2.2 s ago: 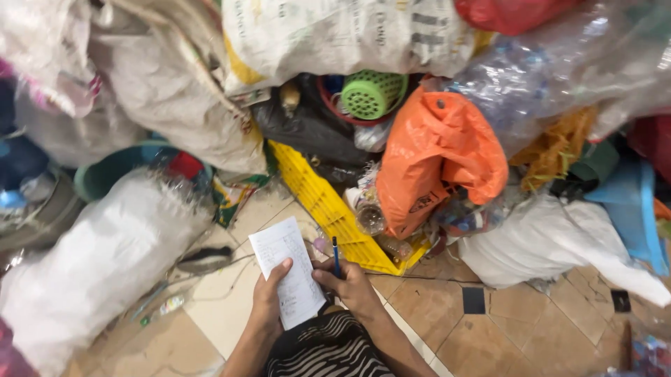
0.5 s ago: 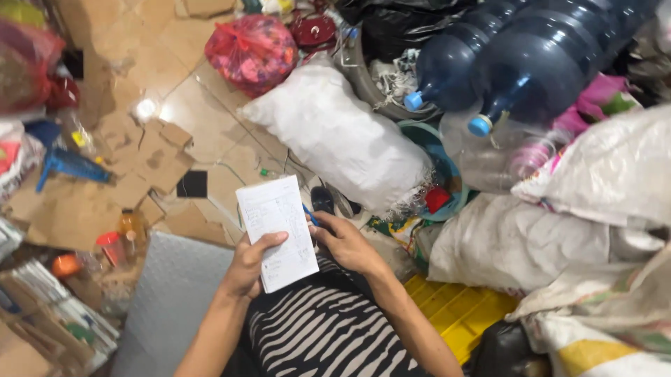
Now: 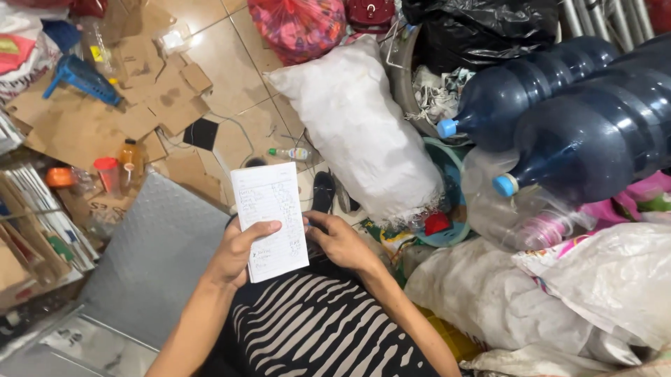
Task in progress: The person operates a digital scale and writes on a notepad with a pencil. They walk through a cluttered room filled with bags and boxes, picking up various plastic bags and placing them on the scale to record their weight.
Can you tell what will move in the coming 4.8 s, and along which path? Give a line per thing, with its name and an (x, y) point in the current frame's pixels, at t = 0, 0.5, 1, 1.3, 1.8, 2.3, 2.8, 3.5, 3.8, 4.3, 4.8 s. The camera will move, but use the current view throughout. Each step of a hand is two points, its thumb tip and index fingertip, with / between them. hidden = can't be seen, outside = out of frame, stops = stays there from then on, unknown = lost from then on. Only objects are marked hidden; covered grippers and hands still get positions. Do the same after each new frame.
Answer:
white lined notepad: (269, 221) (298, 202) (300, 222) (294, 229) (265, 206) (159, 163) (175, 155) (181, 183) (182, 187) (161, 194) (60, 157)
blue pencil: (312, 235) (322, 230) (313, 248) (307, 258) (288, 234) hidden hidden hidden hidden (206, 213) (110, 176)
white woven sack of plastic bottles with a red wrapper: (359, 136) (359, 136) (359, 136) (369, 141) (372, 172) (294, 180) (279, 166) (289, 156) (300, 152) (274, 166) (194, 127)
left hand: (276, 227)/(292, 209) (307, 204)/(305, 204) (308, 225)/(301, 224) (302, 232)/(294, 229) (271, 206)/(276, 200) (162, 162)/(179, 158) (174, 158)/(194, 154) (182, 183)/(197, 168) (184, 189)/(198, 175) (160, 194)/(179, 178) (50, 152)/(80, 140)
right hand: (305, 229)/(296, 222) (377, 229)/(372, 229) (392, 213)/(394, 215) (385, 229)/(382, 228) (345, 214)/(346, 212) (215, 195)/(226, 196) (228, 215)/(241, 215) (259, 195)/(283, 148) (292, 187)/(292, 176) (288, 209)/(284, 206) (234, 174)/(229, 168)

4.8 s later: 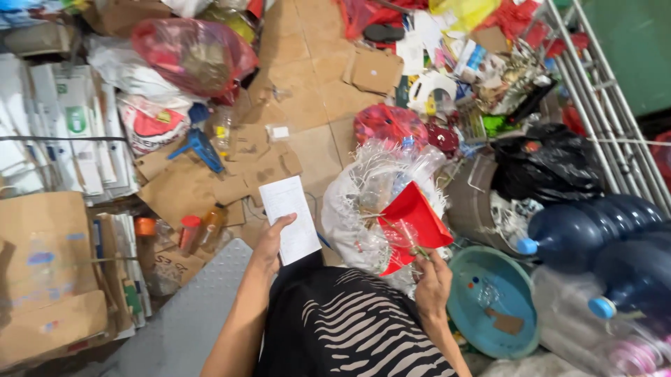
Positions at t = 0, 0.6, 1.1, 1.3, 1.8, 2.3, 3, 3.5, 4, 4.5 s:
white lined notepad: (290, 220) (275, 119) outside outside outside outside outside outside outside outside
blue pencil: (323, 241) hidden hidden hidden hidden hidden hidden outside outside outside
white woven sack of plastic bottles with a red wrapper: (380, 213) (333, 93) outside outside outside outside outside outside outside outside
left hand: (293, 216)/(301, 209) (278, 114)/(288, 112) outside outside outside outside outside outside outside outside
right hand: (420, 256)/(413, 250) (397, 111)/(390, 108) outside outside outside outside outside outside outside outside

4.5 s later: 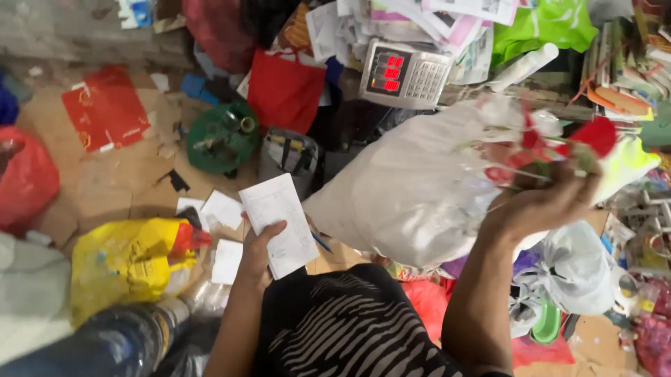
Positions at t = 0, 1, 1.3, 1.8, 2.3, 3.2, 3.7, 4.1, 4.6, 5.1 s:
white lined notepad: (279, 225) (299, 161) (297, 158) (302, 147) (317, 155) (324, 135) (326, 127) (316, 114) (328, 105) (353, 82)
blue pencil: (320, 241) (340, 178) (337, 176) (346, 165) (368, 168) (487, 118) (404, 158) (392, 155) (431, 180) (426, 193)
white woven sack of plastic bottles with a red wrapper: (430, 188) (432, 117) (430, 122) (438, 127) stops
left hand: (284, 225)/(296, 212) (303, 156)/(313, 149) (301, 153)/(313, 146) (305, 142)/(318, 132) (306, 144)/(341, 139) (317, 123)/(345, 111) (318, 113)/(349, 106) (305, 98)/(341, 92) (329, 108)/(340, 95) (358, 97)/(376, 48)
right hand: (576, 162)/(572, 152) (421, 156)/(417, 144) (425, 159)/(426, 146) (556, 158)/(576, 140) (385, 179)/(387, 159) (461, 135)/(456, 132) (398, 159)/(392, 150) (383, 164)/(368, 150) (404, 166)/(408, 147) (378, 171)/(384, 160)

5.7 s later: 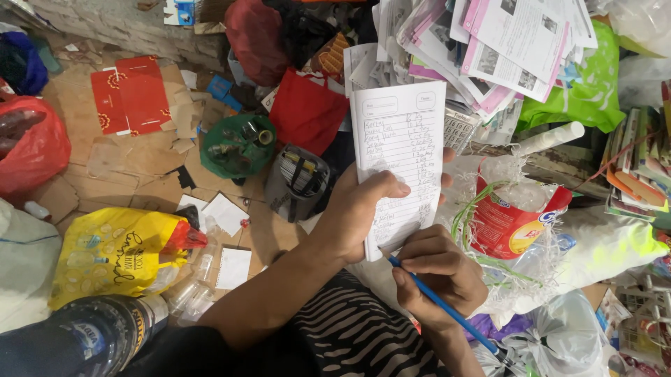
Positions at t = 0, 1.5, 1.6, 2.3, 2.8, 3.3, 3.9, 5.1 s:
white lined notepad: (398, 168) (398, 171) (397, 171) (397, 170) (393, 169) (388, 167) (386, 167) (364, 169)
blue pencil: (445, 307) (440, 306) (448, 309) (446, 308) (447, 307) (441, 302) (440, 298) (436, 290)
left hand: (399, 188)/(430, 139) (399, 193)/(432, 138) (398, 193)/(432, 139) (398, 192)/(432, 138) (391, 191)/(428, 137) (392, 187)/(427, 135) (388, 188)/(424, 137) (365, 181)/(400, 141)
right hand: (393, 264)/(411, 261) (396, 266)/(413, 262) (396, 264)/(413, 262) (399, 264)/(416, 261) (400, 261)/(417, 258) (397, 259)/(414, 257) (399, 256)/(415, 255) (398, 248)/(414, 242)

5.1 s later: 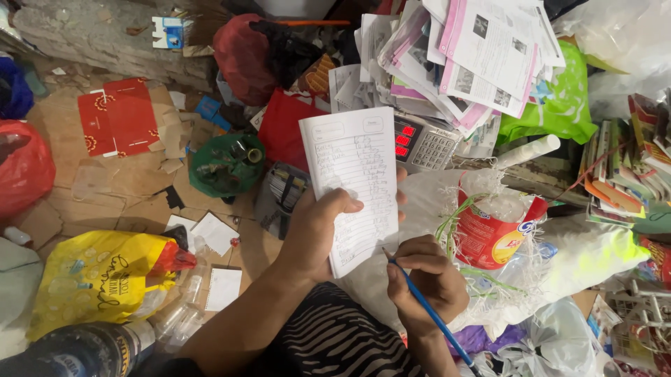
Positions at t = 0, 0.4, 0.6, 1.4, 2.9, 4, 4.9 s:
white lined notepad: (352, 191) (358, 193) (356, 190) (359, 189) (348, 220) (368, 258) outside
blue pencil: (428, 308) (425, 307) (428, 305) (442, 307) (346, 239) (349, 256) outside
white woven sack of plastic bottles with a red wrapper: (449, 247) (449, 247) (449, 247) (449, 247) (449, 247) (423, 297) outside
left hand: (354, 203)/(386, 163) (361, 207)/(391, 165) (360, 204)/(393, 163) (363, 204)/(396, 159) (359, 232)/(371, 196) (359, 268)/(372, 274) outside
right hand: (389, 267)/(404, 260) (385, 260)/(401, 259) (386, 261)/(403, 259) (395, 257)/(411, 257) (532, 303)/(555, 284) outside outside

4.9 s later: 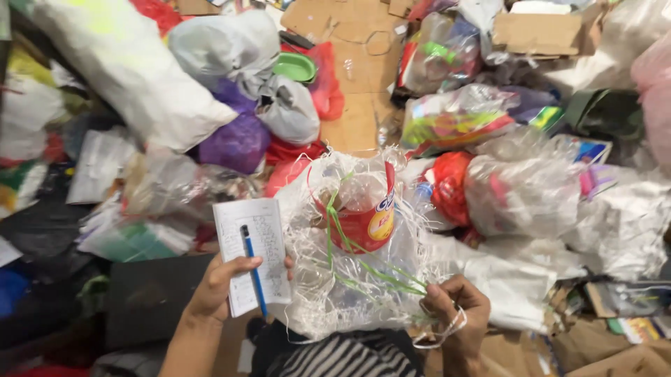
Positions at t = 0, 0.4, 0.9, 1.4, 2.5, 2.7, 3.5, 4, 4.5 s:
white lined notepad: (252, 257) (365, 124) outside outside outside outside outside outside outside
blue pencil: (254, 271) (367, 138) outside outside outside outside outside outside outside
white woven sack of plastic bottles with a red wrapper: (354, 246) (454, 122) outside outside outside outside outside outside outside
left hand: (258, 258)/(281, 238) (372, 123)/(381, 117) outside outside outside outside outside outside outside
right hand: (435, 283)/(440, 296) (513, 175)/(517, 185) (526, 39)/(526, 51) outside outside outside outside outside outside

